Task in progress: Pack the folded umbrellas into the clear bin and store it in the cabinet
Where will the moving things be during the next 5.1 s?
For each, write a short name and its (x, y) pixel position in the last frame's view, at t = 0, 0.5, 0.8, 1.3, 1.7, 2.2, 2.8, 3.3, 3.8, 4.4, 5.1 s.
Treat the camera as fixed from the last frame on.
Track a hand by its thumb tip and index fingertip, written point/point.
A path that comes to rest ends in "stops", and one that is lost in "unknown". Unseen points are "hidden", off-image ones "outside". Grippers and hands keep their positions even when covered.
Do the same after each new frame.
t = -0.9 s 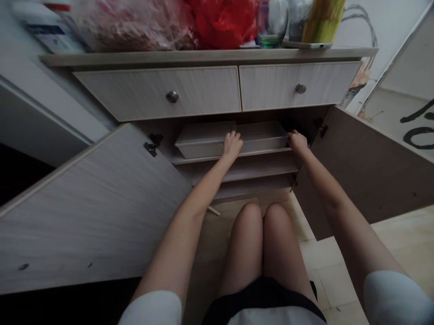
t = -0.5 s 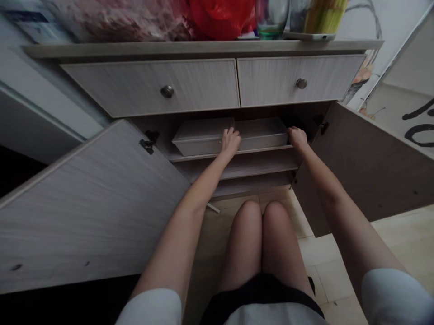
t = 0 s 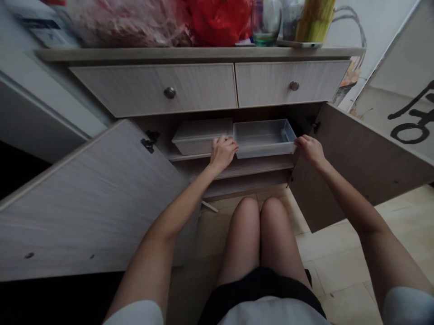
clear plastic bin: (263, 138) (262, 186) (261, 201) stops
dark patterned folded umbrella: hidden (280, 130) (280, 130) (280, 130) (280, 130) (278, 128) (275, 134) (260, 193) (257, 191) (257, 189) (257, 186)
left hand: (238, 148)/(240, 151) (228, 208)/(234, 207) (226, 226)/(235, 225) (228, 207)/(231, 204) (228, 206)/(232, 206) (225, 207)/(230, 205) (226, 207)/(231, 204) (228, 207)/(230, 203) (227, 208)/(230, 204) (226, 205)/(229, 202) (224, 206)/(230, 206)
right hand: (297, 142)/(294, 144) (305, 196)/(301, 198) (304, 212)/(299, 216) (302, 214)/(298, 213) (283, 135)/(285, 132) (280, 140)/(283, 132) (287, 141)/(286, 136) (281, 191)/(271, 185) (278, 191)/(267, 185) (276, 166)/(273, 160) (286, 138)/(290, 131)

